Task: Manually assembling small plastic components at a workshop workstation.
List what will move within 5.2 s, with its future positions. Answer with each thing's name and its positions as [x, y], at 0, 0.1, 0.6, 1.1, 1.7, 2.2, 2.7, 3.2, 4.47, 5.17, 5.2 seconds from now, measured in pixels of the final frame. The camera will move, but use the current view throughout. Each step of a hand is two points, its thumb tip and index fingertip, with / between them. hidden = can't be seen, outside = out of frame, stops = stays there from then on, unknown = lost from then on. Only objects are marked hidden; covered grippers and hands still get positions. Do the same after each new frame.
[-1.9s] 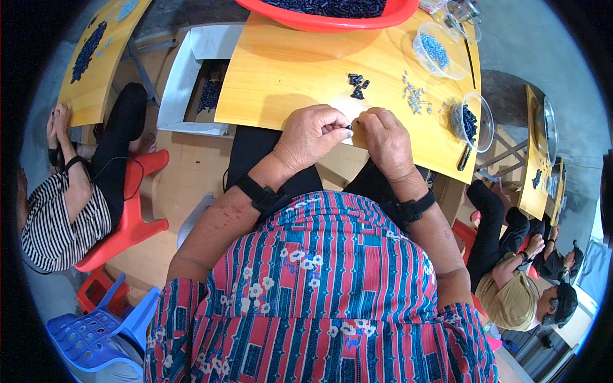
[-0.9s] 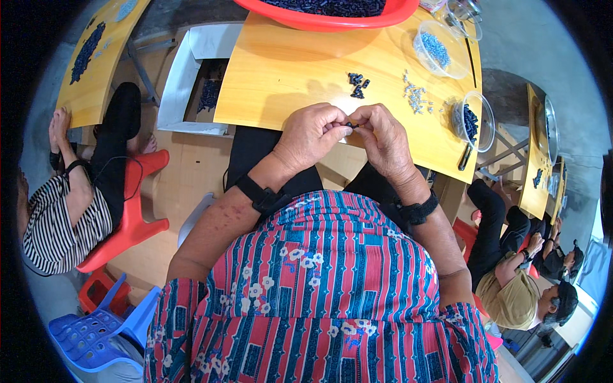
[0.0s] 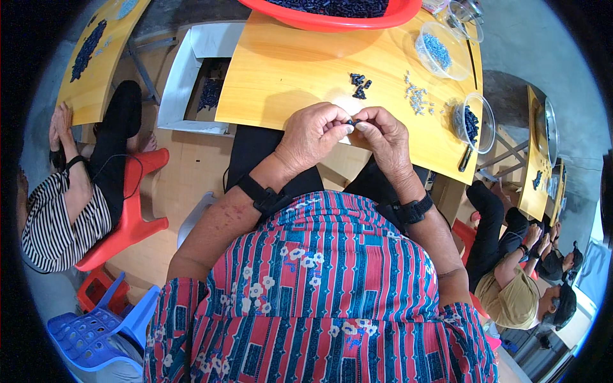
left hand: [345, 128]/[342, 125] [347, 129]/[343, 125] [348, 132]/[343, 126] [347, 131]/[343, 126] [345, 129]/[342, 124] [344, 130]/[345, 125] [347, 135]/[347, 125] [345, 141]/[343, 122] [344, 129]/[340, 125] [345, 120]/[343, 120] [345, 121]/[344, 120]
right hand: [359, 125]/[357, 120] [362, 123]/[360, 120] [360, 123]/[359, 121] [358, 125]/[359, 120] [359, 134]/[355, 123] [363, 130]/[360, 120] [327, 106]/[321, 83] [298, 168]/[296, 115] [352, 135]/[350, 116] [350, 130]/[352, 114] [352, 129]/[355, 112]

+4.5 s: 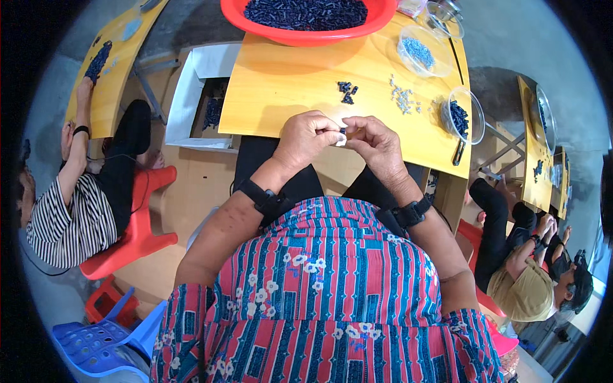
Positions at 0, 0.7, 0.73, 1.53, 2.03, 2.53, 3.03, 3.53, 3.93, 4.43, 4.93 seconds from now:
small dark blue plastic sleeve: hidden hidden hidden hidden [356, 98] [366, 111] [363, 124] [350, 129] [345, 129] stops
right hand: [347, 142]/[344, 124] [345, 138]/[346, 122] [347, 136]/[349, 121] [428, 115]/[428, 105] [363, 102]/[360, 97] [371, 113]/[368, 107] [365, 130]/[363, 124] [353, 134]/[350, 127] [350, 134]/[349, 127] [346, 137]/[340, 125] [347, 136]/[347, 129]

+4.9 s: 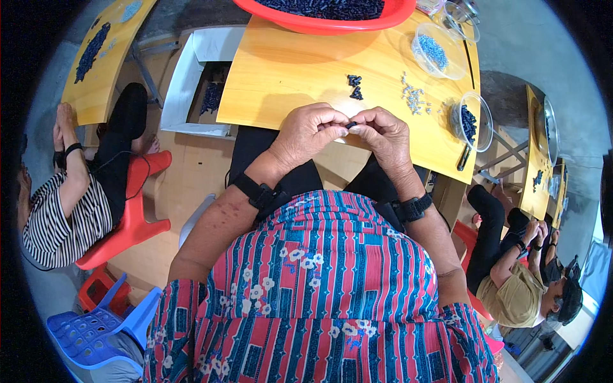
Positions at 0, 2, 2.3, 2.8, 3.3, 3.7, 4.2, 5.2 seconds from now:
tiny gray insert: hidden [420, 116] [417, 116] [419, 129] [391, 124] [363, 121] hidden hidden
right hand: [352, 129]/[353, 122] [422, 121]/[425, 115] [422, 121]/[422, 117] [422, 130]/[424, 133] [420, 131]/[413, 123] [370, 127]/[365, 123] [357, 126]/[350, 121] [356, 125]/[349, 119]

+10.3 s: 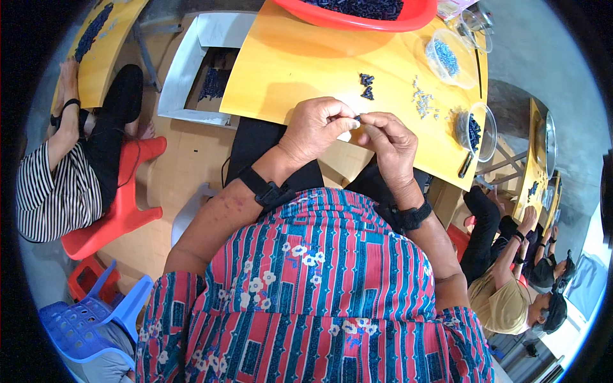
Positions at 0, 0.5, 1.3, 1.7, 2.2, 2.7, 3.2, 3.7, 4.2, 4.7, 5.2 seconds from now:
small dark blue plastic plug: hidden hidden [372, 98] [376, 101] [365, 118] [361, 122] [359, 116] stops
right hand: [366, 128]/[364, 119] [366, 133]/[362, 122] [376, 104]/[376, 104] [382, 109]/[382, 111] [373, 125]/[372, 119] [364, 127]/[363, 118] [363, 119]/[360, 113] [369, 117]/[366, 109] [368, 117]/[364, 109] [368, 117]/[364, 110] [363, 120]/[360, 110]

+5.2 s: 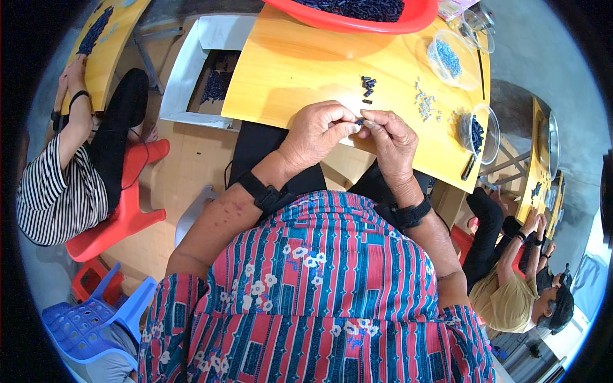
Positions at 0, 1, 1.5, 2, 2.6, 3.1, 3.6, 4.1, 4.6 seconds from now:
small dark blue plastic sleeve: [358, 122] [359, 131] [359, 136] hidden hidden hidden [358, 123] [371, 124] [424, 127]
left hand: [351, 127]/[349, 126] [354, 135]/[353, 130] [354, 139]/[353, 133] [353, 137]/[349, 118] [352, 142]/[351, 128] [350, 140]/[349, 129] [353, 130]/[351, 131] [355, 117]/[358, 126] [333, 120]/[334, 119]
right hand: [364, 123]/[361, 113] [369, 134]/[363, 122] [371, 106]/[363, 83] [307, 131]/[307, 90] [305, 172]/[301, 113] [300, 153]/[300, 113] [360, 142]/[363, 115] [366, 133]/[370, 114] [417, 136]/[428, 120]

